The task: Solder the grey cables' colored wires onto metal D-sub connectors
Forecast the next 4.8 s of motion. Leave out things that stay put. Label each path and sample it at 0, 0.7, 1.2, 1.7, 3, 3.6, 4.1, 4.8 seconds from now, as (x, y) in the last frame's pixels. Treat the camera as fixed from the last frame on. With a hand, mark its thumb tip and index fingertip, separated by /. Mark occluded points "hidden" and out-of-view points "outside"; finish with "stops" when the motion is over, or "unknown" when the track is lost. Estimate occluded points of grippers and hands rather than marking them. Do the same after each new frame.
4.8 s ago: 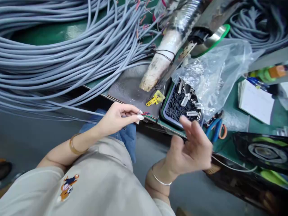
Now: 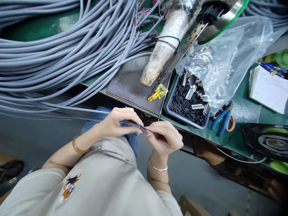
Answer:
grey cable with colored wires: (92, 111) (91, 112) (94, 114) (93, 112) (97, 114) (76, 127) (81, 120) (88, 114)
metal D-sub connector: hidden hidden hidden hidden hidden hidden (237, 101) (181, 115)
thin metal pick: (162, 109) (161, 102) (161, 97) hidden (199, 113) (231, 109) (259, 105) (183, 92)
left hand: (142, 131)/(142, 130) (144, 129)/(143, 130) (145, 126)/(144, 127) (148, 122)/(143, 127) (149, 139)/(147, 146) (129, 115)/(123, 118) (149, 110)/(137, 109) (150, 111)/(140, 110)
right hand: (145, 127)/(144, 128) (146, 124)/(145, 125) (146, 121)/(145, 124) (164, 117)/(157, 117) (220, 134)/(233, 129) (191, 106)/(194, 109) (234, 108)/(245, 118) (182, 115)/(191, 123)

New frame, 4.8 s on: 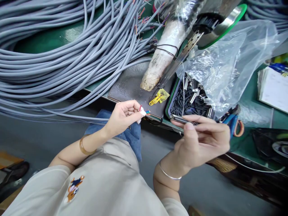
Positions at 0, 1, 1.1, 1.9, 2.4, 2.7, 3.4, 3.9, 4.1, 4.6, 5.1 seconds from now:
grey cable with colored wires: (90, 119) (92, 120) (91, 120) (94, 116) (96, 112) (96, 111) (97, 111) (98, 110) (98, 111) (97, 112) (94, 113)
metal D-sub connector: (182, 121) (158, 115) (156, 117) (153, 106) (155, 103) (155, 102) (155, 103) (154, 102) (154, 103) (152, 103) (151, 105)
thin metal pick: (184, 97) (163, 97) (165, 97) (165, 94) (165, 92) (163, 92) hidden hidden hidden hidden hidden
left hand: (150, 115)/(141, 115) (152, 123)/(142, 122) (153, 123)/(142, 123) (149, 110)/(144, 111) (151, 104)/(146, 108) (151, 103)/(145, 107) (151, 104)/(143, 107) (150, 103)/(141, 107) (148, 104)/(143, 107) (148, 106)/(143, 108) (147, 109)/(143, 112)
right hand: (183, 120)/(192, 128) (163, 122)/(164, 125) (160, 122)/(162, 125) (155, 114)/(159, 119) (154, 111)/(157, 114) (155, 109)/(156, 113) (154, 111)/(156, 114) (153, 109)/(153, 111) (152, 110)/(154, 113) (152, 111)/(154, 115) (154, 111)/(157, 112)

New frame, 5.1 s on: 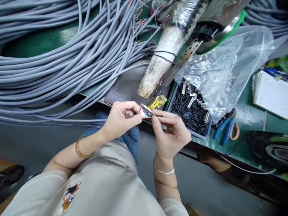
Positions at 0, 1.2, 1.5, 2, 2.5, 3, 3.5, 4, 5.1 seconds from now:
metal D-sub connector: (148, 111) (151, 106) (149, 108) (148, 108) (148, 106) (148, 106) (148, 107) (150, 113) (148, 105)
left hand: (144, 116)/(140, 119) (145, 109)/(142, 114) (144, 110)/(141, 113) (145, 113)/(141, 116) (144, 111)/(139, 114) (144, 109)/(141, 113) (146, 111)/(139, 114) (147, 119)/(141, 119) (147, 109)/(139, 111)
right hand: (151, 117)/(154, 119) (149, 113)/(152, 116) (148, 115)/(150, 119) (151, 115)/(153, 118) (150, 114)/(153, 117) (149, 113)/(151, 114) (148, 116)/(149, 118) (148, 125)/(155, 124) (150, 114)/(151, 115)

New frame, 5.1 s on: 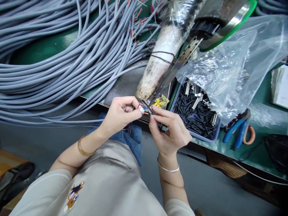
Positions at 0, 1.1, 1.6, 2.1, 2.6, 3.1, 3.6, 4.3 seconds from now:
grey cable with colored wires: (86, 121) (85, 122) (86, 120) (86, 122) (85, 124) (79, 130) (80, 132) (87, 128)
metal D-sub connector: (147, 107) (145, 105) (148, 105) (146, 107) (146, 110) (145, 120) (140, 118) (147, 108)
thin metal pick: hidden hidden hidden (168, 97) (167, 99) (169, 102) (172, 110) (165, 98)
left hand: (146, 112)/(138, 114) (146, 109)/(136, 111) (146, 109)/(137, 111) (146, 111)/(138, 112) (146, 115)/(138, 115) (143, 125)/(141, 120) (140, 125)/(140, 127) (139, 114)/(141, 116)
right hand: (150, 116)/(151, 118) (148, 114)/(150, 115) (148, 113)/(149, 115) (148, 116)/(150, 119) (148, 119)/(148, 122) (162, 125)/(162, 123) (170, 138)/(174, 133) (149, 120)/(150, 123)

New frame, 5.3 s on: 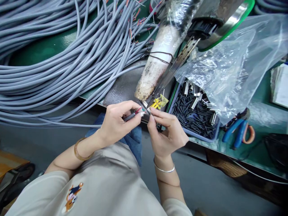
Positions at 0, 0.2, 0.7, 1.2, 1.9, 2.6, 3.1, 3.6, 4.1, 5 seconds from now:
grey cable with colored wires: (84, 125) (85, 126) (86, 126) (86, 124) (88, 130) (73, 134) (77, 132) (77, 131) (78, 130) (87, 125)
metal D-sub connector: (145, 107) (144, 108) (145, 108) (147, 106) (150, 124) (144, 129) (149, 125) (146, 119) (145, 118) (146, 108)
thin metal pick: (162, 98) (163, 98) (162, 98) (166, 98) (171, 97) (170, 103) (164, 103) (175, 109) hidden hidden
left hand: (140, 113)/(141, 115) (140, 112)/(139, 114) (140, 111)/(139, 114) (141, 108)/(141, 111) (144, 129)/(147, 134) (141, 137)/(135, 130) (148, 139)/(141, 133) (147, 127)/(136, 120) (144, 123)/(137, 119) (143, 113)/(137, 113)
right hand: (148, 117)/(149, 120) (148, 116)/(149, 118) (147, 116)/(149, 119) (146, 113)/(148, 116) (153, 120)/(155, 124) (157, 127)/(157, 132) (155, 126)/(156, 127) (177, 134)/(183, 135) unknown

